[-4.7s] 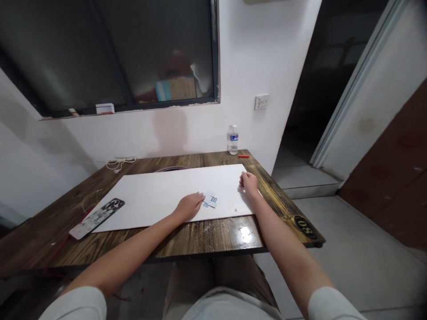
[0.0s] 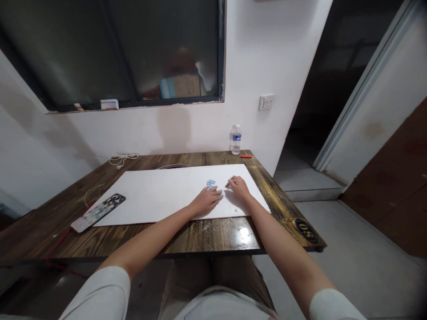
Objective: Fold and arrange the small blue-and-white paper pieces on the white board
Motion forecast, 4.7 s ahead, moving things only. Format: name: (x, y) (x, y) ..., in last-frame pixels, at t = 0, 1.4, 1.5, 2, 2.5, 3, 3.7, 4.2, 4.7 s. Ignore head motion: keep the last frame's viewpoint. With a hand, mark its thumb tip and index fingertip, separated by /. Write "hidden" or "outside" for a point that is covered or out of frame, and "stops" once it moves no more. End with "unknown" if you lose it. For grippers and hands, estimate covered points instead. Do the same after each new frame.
small blue-and-white paper pieces: (211, 186) (209, 196) (209, 195) (214, 195) (216, 191) (211, 190) (215, 190) (208, 185) (205, 186)
left hand: (220, 201)/(226, 198) (203, 202)/(205, 202) (200, 201)/(202, 201) (210, 189)/(208, 183) (218, 203)/(223, 201) (212, 197)/(209, 188) (213, 202)/(214, 204) (215, 191)/(210, 182) (217, 199)/(219, 201)
right hand: (229, 181)/(225, 188) (229, 186)/(226, 192) (228, 187)/(226, 192) (228, 192)/(227, 190) (231, 188)/(229, 187) (221, 193)/(221, 193) (226, 186)/(225, 190) (223, 185)/(223, 193) (235, 176)/(233, 185)

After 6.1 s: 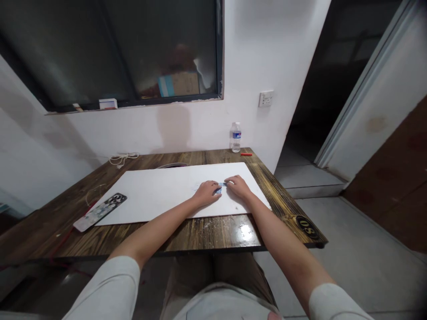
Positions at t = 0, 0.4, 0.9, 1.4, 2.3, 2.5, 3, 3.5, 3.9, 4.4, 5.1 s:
small blue-and-white paper pieces: (220, 188) (207, 191) (215, 190) (208, 193) (210, 196) (204, 194) (205, 188) (202, 187) (207, 188) (206, 191) (221, 200)
left hand: (221, 195)/(222, 188) (196, 195)/(199, 191) (223, 192)/(220, 182) (202, 203)/(208, 200) (211, 201)/(213, 203) (199, 197)/(202, 197) (221, 200)/(224, 197) (209, 191)/(207, 182) (220, 195)/(225, 195) (204, 198)/(203, 188) (219, 202)/(223, 198)
right hand: (229, 184)/(223, 183) (223, 192)/(218, 191) (227, 180)/(222, 181) (229, 179)/(225, 183) (226, 185)/(222, 189) (224, 190)/(219, 194) (229, 181)/(223, 185) (230, 182)/(225, 185) (228, 184)/(223, 187) (219, 192)/(220, 192) (224, 182)/(224, 189)

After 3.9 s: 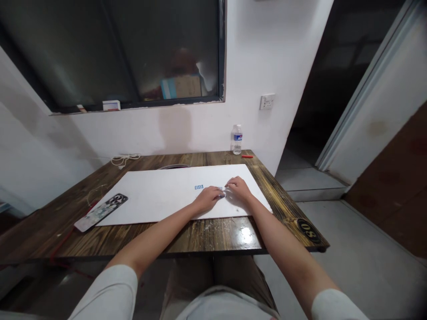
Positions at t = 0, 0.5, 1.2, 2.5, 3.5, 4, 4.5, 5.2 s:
small blue-and-white paper pieces: (208, 189) (207, 193) (222, 202) (216, 196) (213, 195) (211, 194) stops
left hand: (221, 197)/(226, 196) (205, 199)/(204, 190) (220, 204)/(224, 200) (210, 201)/(215, 203) (205, 199)/(209, 194) (207, 199)/(210, 195) (195, 186)/(196, 192) (199, 188)/(198, 191)
right hand: (229, 186)/(224, 189) (220, 194)/(221, 194) (225, 184)/(225, 190) (221, 193)/(219, 193) (219, 197)/(216, 191) (219, 195)/(214, 193) (234, 173)/(232, 178) (216, 193)/(211, 186)

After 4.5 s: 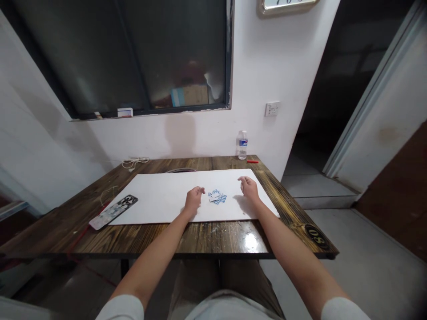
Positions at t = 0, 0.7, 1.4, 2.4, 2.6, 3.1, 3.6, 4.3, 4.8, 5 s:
left hand: (203, 188)/(204, 194) (206, 191)/(206, 194) (214, 202)/(217, 198) (215, 203)/(216, 195) (214, 202)/(216, 201) (216, 204)/(216, 194) (210, 199)/(210, 194) (212, 198)/(212, 197) (210, 197)/(212, 200) (210, 197)/(210, 200)
right hand: (241, 177)/(238, 181) (223, 196)/(218, 188) (219, 200)/(218, 200) (223, 198)/(220, 193) (223, 197)/(225, 184) (221, 200)/(219, 189) (219, 206)/(213, 197) (220, 199)/(220, 194) (224, 192)/(223, 198) (224, 191)/(224, 197)

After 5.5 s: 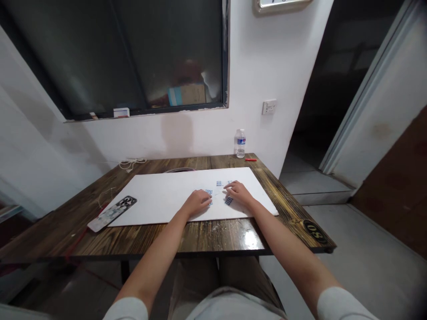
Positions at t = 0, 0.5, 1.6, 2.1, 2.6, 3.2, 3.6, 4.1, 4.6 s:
left hand: (211, 200)/(212, 202) (212, 201)/(213, 200) (206, 195)/(207, 195) (207, 195)/(207, 197) (206, 195)/(207, 193) (208, 196)/(210, 197) (208, 197)/(209, 192) (205, 193)/(205, 189) (205, 193)/(205, 190)
right hand: (226, 188)/(225, 196) (224, 196)/(223, 195) (227, 194)/(225, 195) (217, 203)/(211, 196) (218, 198)/(214, 192) (226, 188)/(222, 185) (228, 189)/(227, 192) (228, 189)/(227, 186) (230, 190)/(229, 184)

